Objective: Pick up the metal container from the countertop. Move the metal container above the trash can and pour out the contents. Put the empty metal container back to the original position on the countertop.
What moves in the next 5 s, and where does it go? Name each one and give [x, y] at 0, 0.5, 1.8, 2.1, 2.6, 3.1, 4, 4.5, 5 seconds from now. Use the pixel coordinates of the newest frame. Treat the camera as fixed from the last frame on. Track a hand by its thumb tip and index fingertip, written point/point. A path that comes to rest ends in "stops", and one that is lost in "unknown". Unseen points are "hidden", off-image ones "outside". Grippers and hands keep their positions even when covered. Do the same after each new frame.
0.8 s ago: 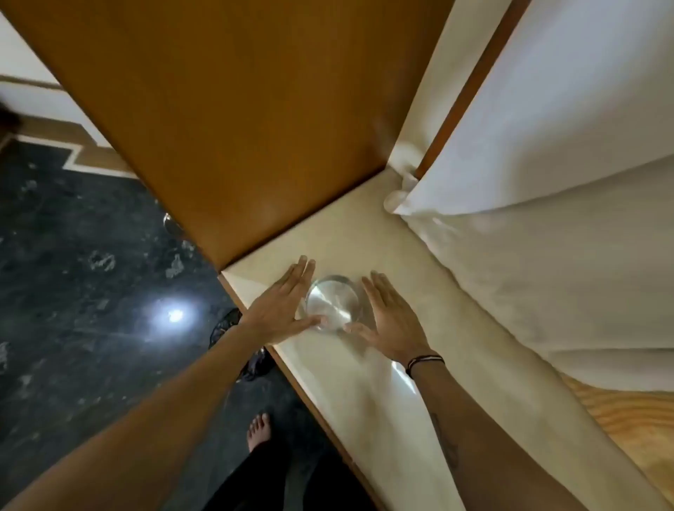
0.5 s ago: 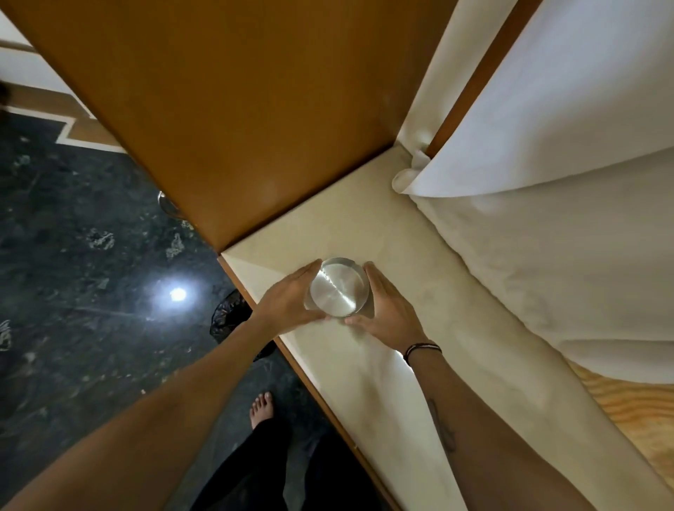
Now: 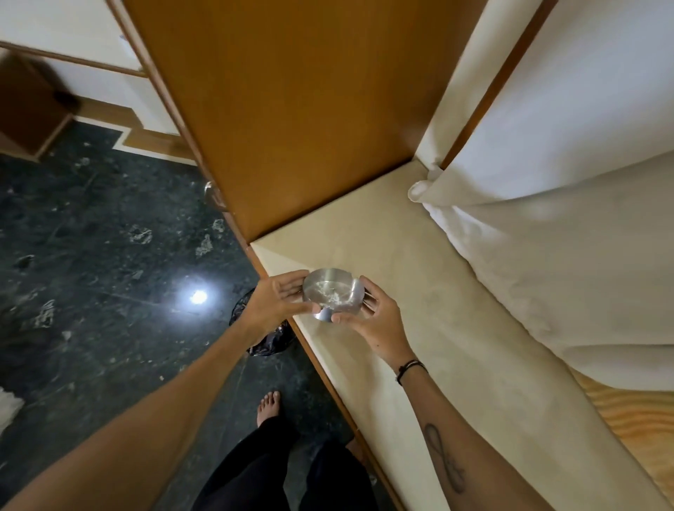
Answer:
round metal container: [333, 293] [209, 325] [262, 315] [272, 312] [278, 313] [273, 325] [269, 327] [259, 321] [186, 255]
left hand: [319, 315]/[313, 276] [185, 340]/[191, 310] [262, 295]/[261, 302] [233, 353]/[238, 357] [212, 368]/[211, 366] [261, 308]/[265, 315] [259, 309]/[263, 315] [249, 304]/[255, 311] [180, 219]/[178, 244]
right hand: [332, 324]/[349, 282] [218, 354]/[240, 310] [271, 304]/[276, 309] [253, 338]/[259, 308] [252, 339]/[259, 309] [251, 345]/[266, 316] [251, 346]/[261, 316] [240, 338]/[252, 306] [172, 228]/[201, 240]

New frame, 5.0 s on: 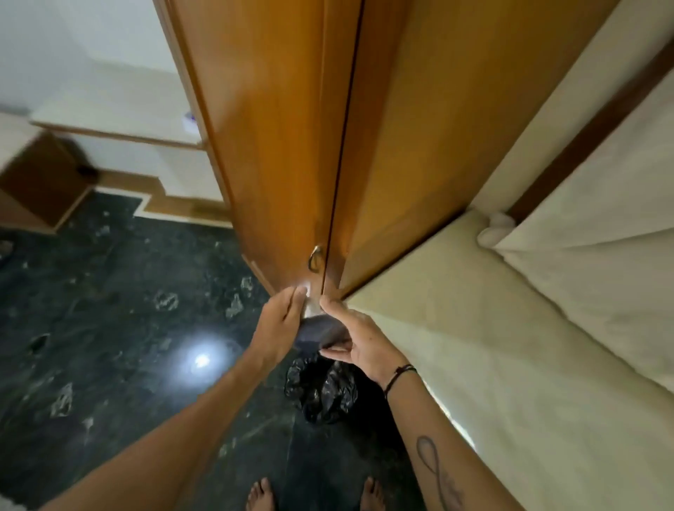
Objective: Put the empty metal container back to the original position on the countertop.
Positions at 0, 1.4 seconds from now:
round metal container: [318, 327] [484, 302]
left hand: [300, 288]/[301, 314] [484, 332]/[471, 276]
right hand: [315, 300]/[317, 307] [479, 331]/[505, 283]

